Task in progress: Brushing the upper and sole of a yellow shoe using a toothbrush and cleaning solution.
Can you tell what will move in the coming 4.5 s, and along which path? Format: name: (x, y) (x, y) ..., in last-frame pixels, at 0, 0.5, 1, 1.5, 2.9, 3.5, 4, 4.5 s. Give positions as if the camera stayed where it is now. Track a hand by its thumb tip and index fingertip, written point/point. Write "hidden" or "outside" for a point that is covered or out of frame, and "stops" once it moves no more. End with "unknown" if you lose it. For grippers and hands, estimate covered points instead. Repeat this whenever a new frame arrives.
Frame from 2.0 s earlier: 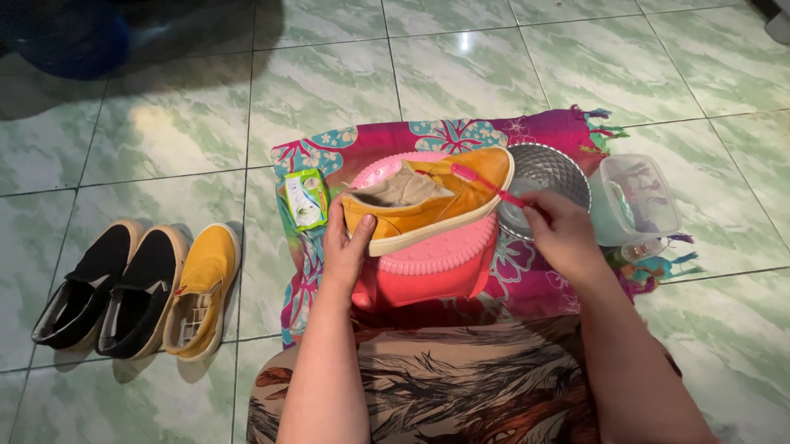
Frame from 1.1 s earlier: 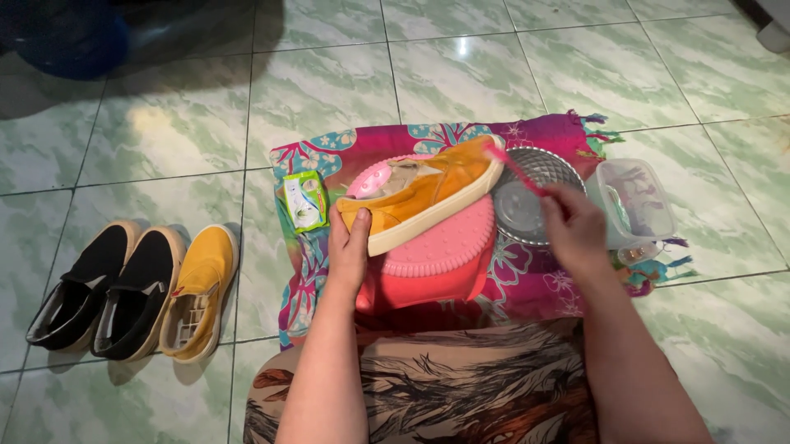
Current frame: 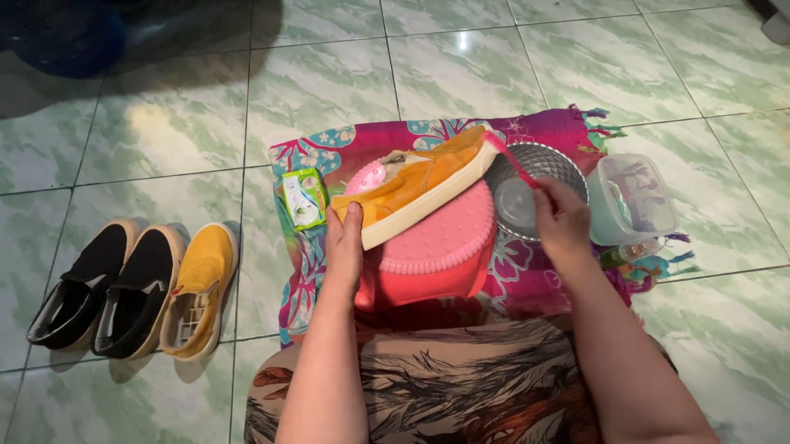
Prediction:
yellow slip-on shoe: (417, 187) (416, 185) (416, 185) (418, 188) (430, 183) stops
pink toothbrush: (517, 166) (502, 170) (488, 178) (451, 202) (470, 209) (431, 238) (435, 229) (446, 227)
left hand: (355, 200)/(344, 193) (349, 202)/(332, 202) (351, 204)/(332, 205) (359, 202)/(349, 194) (380, 215)/(379, 211) (376, 212)/(379, 211) (378, 214)/(382, 207) (375, 217)/(379, 213)
right hand: (538, 191)/(533, 182) (521, 194)/(514, 184) (514, 198)/(506, 189) (489, 227)/(478, 207) (494, 213)/(486, 205) (460, 235)/(454, 223) (463, 229)/(458, 219) (467, 228)/(463, 217)

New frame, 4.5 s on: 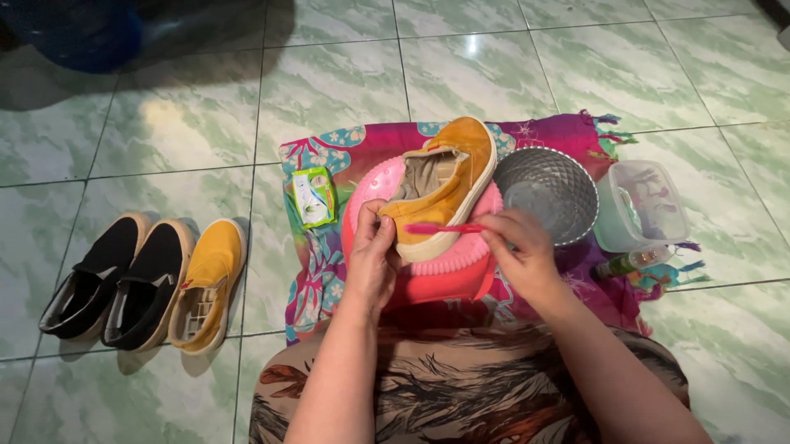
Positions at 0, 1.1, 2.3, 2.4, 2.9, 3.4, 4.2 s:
yellow slip-on shoe: (446, 186) (431, 197) (439, 206) (439, 208) (438, 207) (439, 205) (451, 202)
pink toothbrush: (456, 228) (512, 191) (546, 175) (524, 185) (515, 190) (497, 197) (561, 190)
left hand: (385, 216)/(389, 213) (373, 207)/(359, 195) (385, 229)/(368, 191) (384, 229)/(368, 192) (382, 230)/(368, 191) (380, 227)/(360, 189) (445, 162)/(430, 177)
right hand: (477, 230)/(473, 219) (530, 202)/(527, 194) (571, 198)/(568, 189) (550, 205)/(544, 194) (538, 209)/(531, 199) (523, 214)/(517, 204) (582, 211)/(576, 202)

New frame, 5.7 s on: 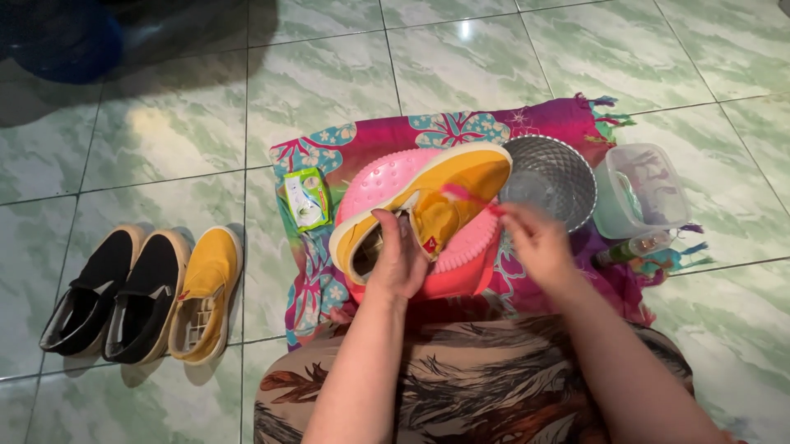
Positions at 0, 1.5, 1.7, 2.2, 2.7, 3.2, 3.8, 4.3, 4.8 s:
yellow slip-on shoe: (420, 208) (416, 212) (411, 222) (415, 223) (413, 228) (409, 226) stops
pink toothbrush: (484, 205) (511, 189) (473, 211) (470, 212) (554, 206) (565, 186) (513, 180) (515, 178) (522, 173)
left hand: (370, 205)/(442, 187) (359, 227)/(427, 188) (432, 230)/(425, 204) (472, 270)/(450, 241) (465, 277)/(444, 255) (453, 256)/(443, 238) (449, 260)/(439, 248) (458, 264)/(440, 253) (438, 227)/(448, 201)
right hand: (502, 217)/(496, 208) (527, 199)/(521, 192) (489, 224)/(485, 213) (487, 223)/(484, 212) (570, 217)/(569, 218) (576, 200)/(576, 197) (530, 197)/(523, 187) (530, 193)/(523, 186) (535, 191)/(529, 182)

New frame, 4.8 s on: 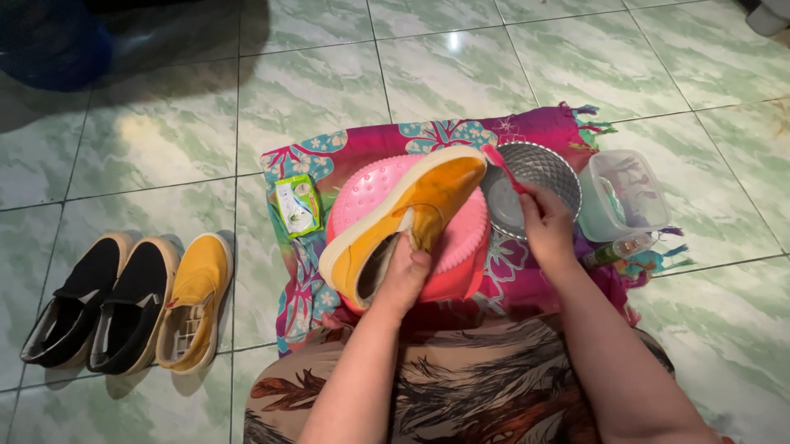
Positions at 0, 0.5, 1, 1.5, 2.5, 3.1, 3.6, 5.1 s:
yellow slip-on shoe: (402, 222) (404, 221) (399, 218) (399, 215) (397, 239) (382, 224) (432, 220) (409, 203)
pink toothbrush: (511, 176) (513, 176) (499, 185) (487, 202) (451, 229) (535, 205) (536, 203) (548, 165)
left hand: (430, 227)/(439, 203) (390, 207)/(406, 189) (368, 211)/(403, 190) (348, 219)/(407, 190) (482, 286)/(445, 211) (415, 256)/(418, 256) (419, 204)/(425, 199) (360, 223)/(307, 207)
right hand: (524, 194)/(518, 185) (524, 194)/(520, 184) (511, 198)/(505, 190) (495, 210)/(491, 203) (470, 233)/(460, 221) (553, 219)/(551, 222) (551, 216)/(548, 213) (561, 190)/(554, 177)

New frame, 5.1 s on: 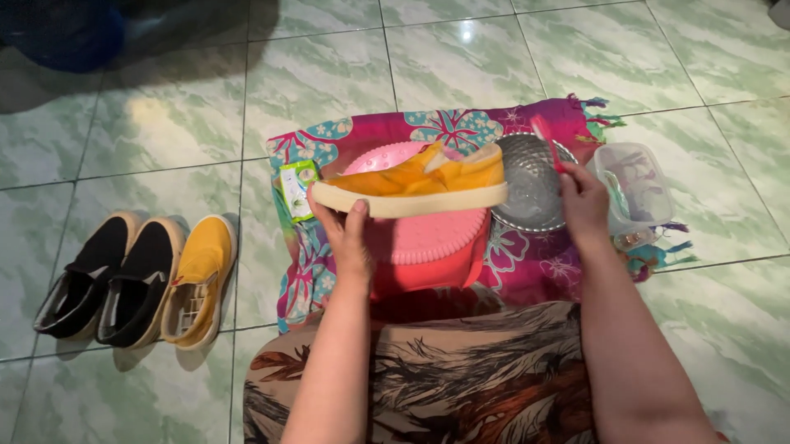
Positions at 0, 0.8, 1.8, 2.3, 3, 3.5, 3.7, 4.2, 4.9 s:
pink toothbrush: (553, 152) (443, 200) (474, 192) (493, 181) (477, 193) (473, 193) (510, 176) (533, 202) (496, 184)
left hand: (364, 201)/(313, 185) (392, 208)/(327, 202) (393, 212)/(325, 206) (394, 213)/(324, 205) (402, 218)/(327, 205) (396, 214)/(325, 205) stops
right hand: (564, 177)/(558, 164) (466, 217)/(465, 205) (495, 204)/(494, 197) (514, 192)/(510, 188) (495, 203)/(494, 198) (495, 202)/(494, 198) (525, 186)/(522, 181) (548, 210)/(547, 214) (514, 190)/(512, 181)

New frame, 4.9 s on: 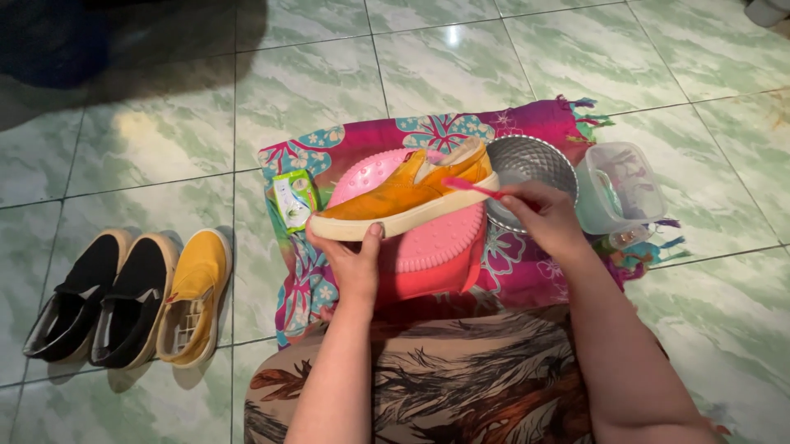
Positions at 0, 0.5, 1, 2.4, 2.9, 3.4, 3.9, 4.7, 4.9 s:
pink toothbrush: (484, 191) (486, 184) (490, 183) (495, 182) (479, 189) (487, 185) (497, 185) (468, 197) (504, 181)
right hand: (502, 197)/(499, 188) (504, 192)/(503, 185) (505, 190)/(506, 186) (511, 189)/(511, 184) (492, 193)/(492, 188) (503, 192)/(502, 189) (511, 193)/(510, 189) (487, 202)/(487, 194) (514, 188)/(515, 185)

